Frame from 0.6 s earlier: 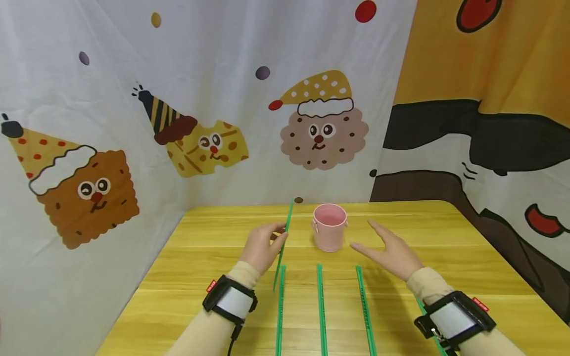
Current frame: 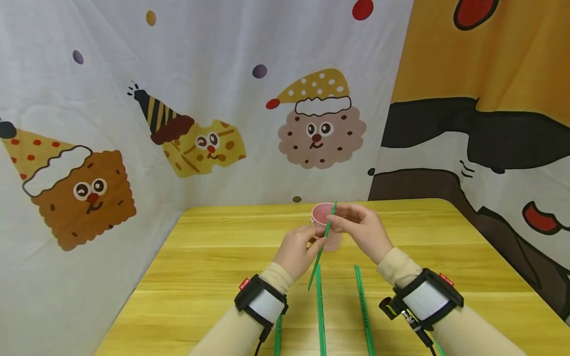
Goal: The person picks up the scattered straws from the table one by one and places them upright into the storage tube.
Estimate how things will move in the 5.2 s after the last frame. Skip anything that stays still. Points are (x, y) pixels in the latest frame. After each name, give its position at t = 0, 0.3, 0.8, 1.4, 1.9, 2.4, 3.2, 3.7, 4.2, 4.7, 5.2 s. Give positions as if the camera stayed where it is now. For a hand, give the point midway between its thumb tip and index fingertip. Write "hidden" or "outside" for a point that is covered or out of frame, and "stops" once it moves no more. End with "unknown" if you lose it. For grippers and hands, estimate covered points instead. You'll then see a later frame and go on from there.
green wrapped straw: (322, 245) (325, 233) (340, 198) (335, 217) stops
green wrapped straw: (278, 326) (278, 326) (278, 326) (278, 326) (275, 307) (269, 307) (303, 239) (327, 233) (347, 189) (343, 206) (335, 221)
left hand: (330, 237) (318, 244) (293, 272) (283, 282) (283, 291) (277, 287) (309, 225) (331, 223) (328, 253) (327, 277) (322, 298)
right hand: (333, 215) (344, 203) (359, 183) (345, 212) (355, 226) (362, 233) (344, 220) (331, 228) (350, 192) (347, 206) (343, 211)

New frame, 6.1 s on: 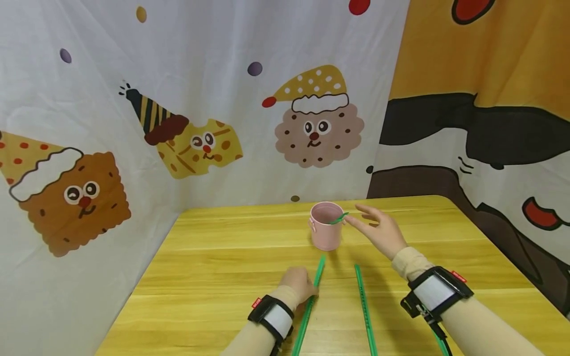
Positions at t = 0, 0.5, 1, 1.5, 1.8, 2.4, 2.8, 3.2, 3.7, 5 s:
green wrapped straw: (309, 306) (324, 259) (334, 245) (343, 216) (350, 191) (345, 205) (343, 214) (340, 217) (340, 217) hidden
green wrapped straw: (365, 311) (365, 311) (365, 311) (365, 311) (365, 311) (365, 311) (365, 311) (365, 311) (367, 311) (357, 242)
left hand: (316, 294) (332, 253) (341, 243) (328, 245) (320, 253) (316, 257) (317, 257) (318, 257) (319, 257) (347, 267)
right hand: (356, 211) (354, 210) (343, 219) (355, 194) (364, 177) (352, 194) (351, 206) (358, 229) (364, 286) (367, 218)

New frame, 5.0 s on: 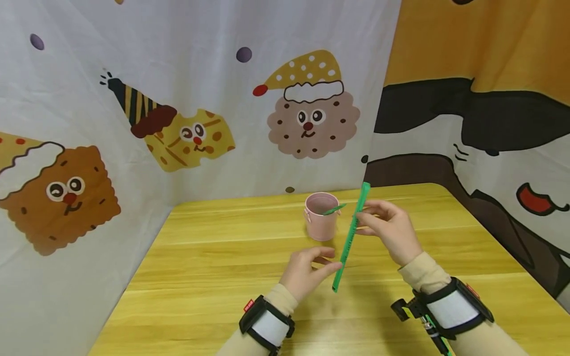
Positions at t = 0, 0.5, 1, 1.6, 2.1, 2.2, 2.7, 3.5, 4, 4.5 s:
green wrapped straw: (351, 236) (339, 234) (320, 208) (316, 190) (318, 210) stops
green wrapped straw: (419, 331) (419, 331) (419, 331) (419, 331) (419, 331) (419, 331) (419, 331) (423, 293) (391, 235) hidden
left hand: (341, 260) (341, 247) (325, 220) (321, 195) (319, 212) (319, 212) (310, 218) (288, 250) (297, 245) unknown
right hand: (362, 210) (348, 211) (365, 214) (391, 237) (392, 239) (392, 238) (401, 239) (410, 262) (397, 212) unknown

